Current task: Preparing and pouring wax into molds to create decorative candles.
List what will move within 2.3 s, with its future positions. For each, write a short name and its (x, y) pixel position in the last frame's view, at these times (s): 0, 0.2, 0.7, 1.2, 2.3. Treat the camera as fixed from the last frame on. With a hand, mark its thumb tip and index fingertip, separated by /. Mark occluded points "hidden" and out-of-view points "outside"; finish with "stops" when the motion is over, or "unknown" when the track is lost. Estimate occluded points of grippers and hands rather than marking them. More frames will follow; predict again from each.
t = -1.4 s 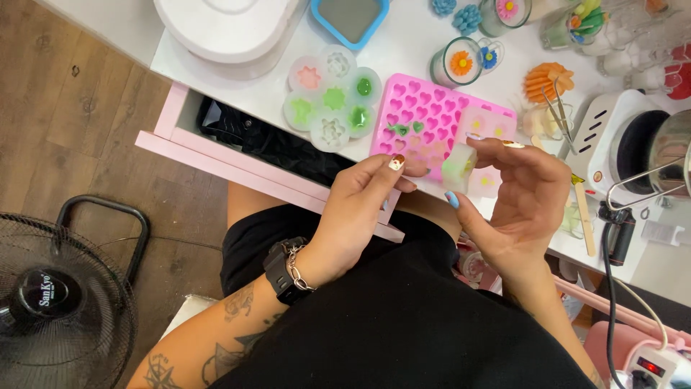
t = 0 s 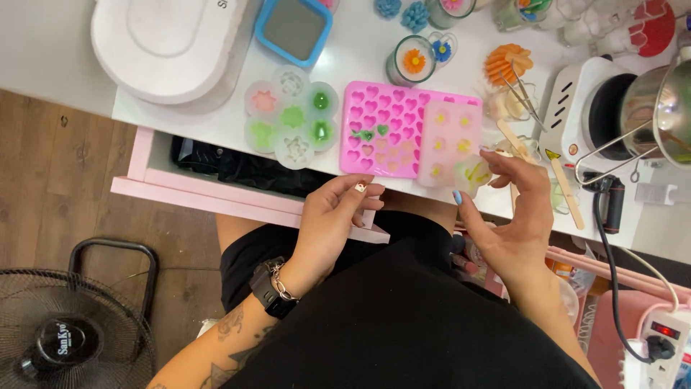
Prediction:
small flower-shaped candle with green decoration: (472, 175) (478, 191) (491, 198) (489, 216) (496, 222)
left hand: (359, 188)/(372, 178) (358, 186)/(373, 178) (362, 203)/(374, 208) (448, 209)/(465, 207) (451, 216)/(455, 230)
right hand: (460, 195)/(498, 155) (466, 211)/(500, 173) (480, 216)/(510, 186) (485, 232)/(531, 201) (484, 242)/(516, 205)

